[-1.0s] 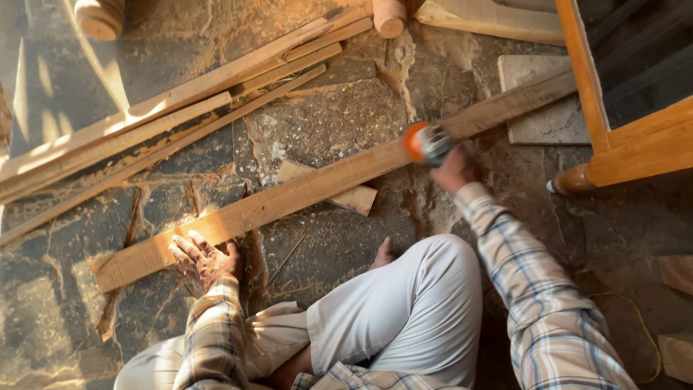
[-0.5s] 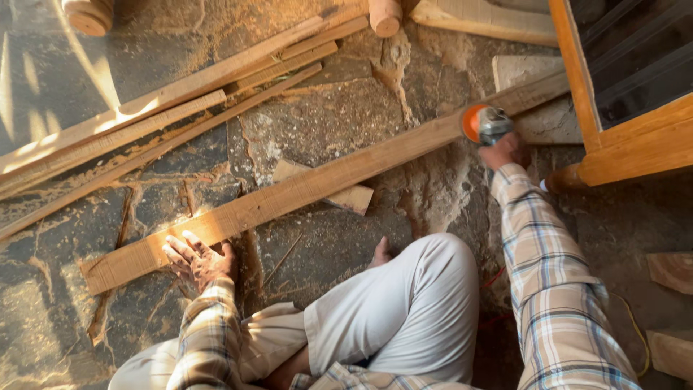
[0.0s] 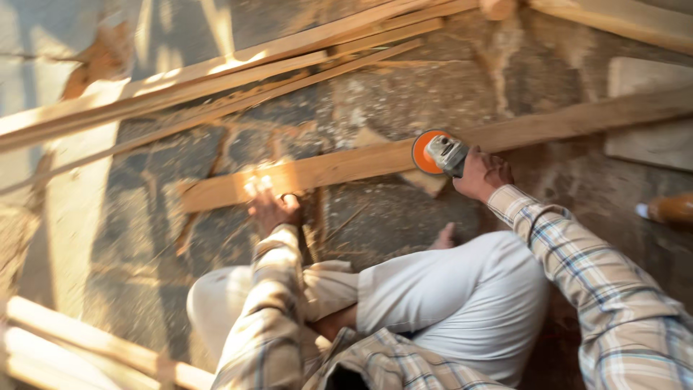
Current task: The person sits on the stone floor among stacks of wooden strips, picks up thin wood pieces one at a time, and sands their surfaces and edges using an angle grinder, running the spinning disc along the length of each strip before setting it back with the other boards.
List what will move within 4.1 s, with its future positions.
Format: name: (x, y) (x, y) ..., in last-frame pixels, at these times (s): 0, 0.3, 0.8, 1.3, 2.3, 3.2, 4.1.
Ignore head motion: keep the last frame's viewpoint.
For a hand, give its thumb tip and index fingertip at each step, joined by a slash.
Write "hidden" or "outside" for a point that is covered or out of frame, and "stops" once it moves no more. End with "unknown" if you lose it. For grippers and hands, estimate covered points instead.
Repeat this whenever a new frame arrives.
angle grinder with orange disc: (440, 153) (367, 167) (386, 158) (337, 156) (449, 139) (357, 169) (374, 176)
right hand: (455, 179)/(478, 153) (394, 185)/(402, 158) (409, 180)/(418, 141) (365, 173)/(372, 144) (461, 168)/(480, 141) (387, 187)/(393, 158) (404, 195)/(409, 171)

